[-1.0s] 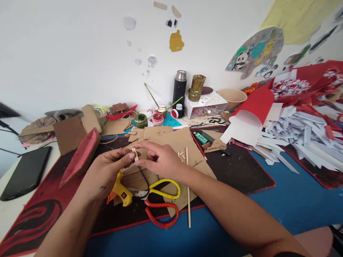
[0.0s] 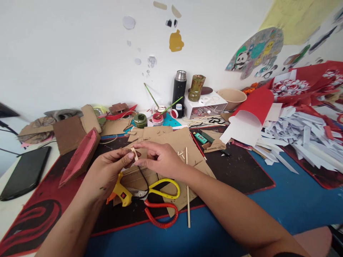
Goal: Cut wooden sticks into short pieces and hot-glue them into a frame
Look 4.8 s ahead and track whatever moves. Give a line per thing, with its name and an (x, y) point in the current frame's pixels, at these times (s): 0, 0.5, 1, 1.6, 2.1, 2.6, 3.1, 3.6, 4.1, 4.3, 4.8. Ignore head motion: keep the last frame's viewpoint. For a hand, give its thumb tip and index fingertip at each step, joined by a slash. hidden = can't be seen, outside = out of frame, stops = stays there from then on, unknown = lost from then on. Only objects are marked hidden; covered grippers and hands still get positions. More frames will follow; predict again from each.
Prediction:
short wooden stick pieces joined together: (135, 153) (135, 152) (141, 157) (142, 150) (142, 152) (144, 151) (142, 154) (135, 147) (134, 150) (136, 152) (134, 154)
left hand: (137, 154)/(135, 157) (138, 151)/(136, 155) (147, 157)/(142, 162) (148, 160)/(144, 160) (147, 161)/(143, 165) (149, 161)/(144, 163) (147, 157)/(144, 160) (140, 152)/(137, 157) (140, 153)/(137, 159) (137, 150)/(136, 162) (136, 152)/(132, 159)
right hand: (132, 163)/(130, 146) (133, 162)/(130, 144) (138, 149)/(138, 151) (141, 145)/(143, 146) (139, 147)/(142, 149) (142, 144)/(147, 147) (140, 147)/(144, 150) (136, 155)/(134, 143) (133, 161)/(132, 144) stops

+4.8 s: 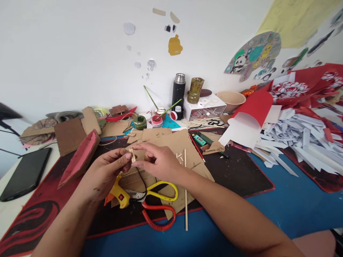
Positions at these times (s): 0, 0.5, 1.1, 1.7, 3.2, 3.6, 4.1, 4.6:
short wooden stick pieces joined together: (132, 156) (131, 158) (132, 154) (132, 153) (93, 140) (84, 140) (82, 160) (132, 166)
yellow hot glue gun: (117, 191) (117, 191) (117, 191) (117, 191) (102, 192) (103, 189) (116, 150) (141, 134)
left hand: (134, 154)/(131, 161) (133, 157)/(128, 164) (134, 153)/(131, 159) (133, 152)/(130, 155) (93, 138)/(90, 143) (83, 137)/(84, 140) (73, 157)/(84, 159) (135, 162)/(134, 165)
right hand: (131, 164)/(130, 147) (128, 168)/(128, 151) (130, 163)/(129, 146) (129, 160)/(135, 162) (106, 206)/(127, 191) (109, 202)/(125, 193) (124, 159)/(134, 159) (140, 139)/(148, 146)

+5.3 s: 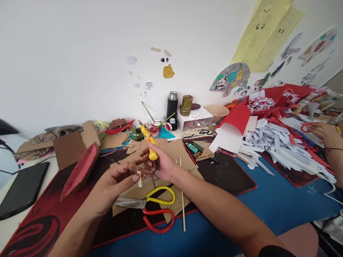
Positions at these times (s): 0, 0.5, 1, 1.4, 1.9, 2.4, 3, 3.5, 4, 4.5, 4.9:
short wooden stick pieces joined together: (139, 178) (124, 167) (123, 160) (127, 160) (126, 163) (126, 165) (126, 159) (126, 158) (127, 159) (125, 157) (124, 157)
yellow hot glue gun: (150, 141) (152, 142) (152, 143) (152, 147) (143, 158) (146, 155) (153, 147) (153, 147) (152, 149) (150, 151) (150, 151)
left hand: (141, 174)/(141, 178) (126, 163)/(125, 169) (124, 157)/(123, 159) (128, 158)/(126, 159) (130, 161)/(125, 161) (130, 159)/(128, 161) (126, 156)/(124, 161) (127, 157)/(126, 159) (129, 158)/(126, 161) (127, 157)/(123, 160) (126, 156)/(122, 159)
right hand: (147, 142)/(141, 154) (142, 149)/(138, 152) (152, 147)/(141, 155) (149, 154)/(137, 163) (140, 166)/(138, 174) (141, 163)/(140, 171) (148, 152)/(145, 161) (150, 152)/(144, 164) (148, 156)/(143, 166) (143, 158)/(149, 166) (144, 159)/(151, 167)

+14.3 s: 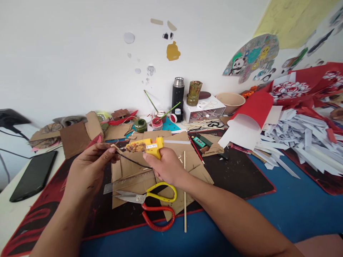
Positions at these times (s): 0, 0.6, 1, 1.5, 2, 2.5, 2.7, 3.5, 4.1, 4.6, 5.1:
short wooden stick pieces joined together: (116, 148) (115, 148) (114, 148) (114, 148) (113, 148) (113, 147) (113, 147) (112, 146) (66, 142) (89, 161) (100, 154)
yellow hot glue gun: (147, 146) (147, 146) (147, 147) (147, 146) (147, 146) (147, 146) (147, 146) (147, 148) (114, 169) (100, 192) (86, 213)
left hand: (120, 149)/(115, 148) (119, 149)/(114, 147) (118, 149)/(112, 148) (119, 148)/(112, 147) (117, 147)/(111, 147) (116, 148)/(108, 147) (117, 148)/(108, 147) (119, 149)/(107, 148) (73, 143)/(60, 141) (89, 163)/(86, 159) (100, 156)/(99, 153)
right hand: (142, 154)/(152, 165) (142, 155)/(152, 165) (142, 155)/(152, 165) (142, 155)/(153, 165) (141, 155)/(152, 165) (142, 156)/(152, 165) (142, 156)/(152, 165) (141, 156)/(152, 165) (119, 174)/(128, 180) unknown

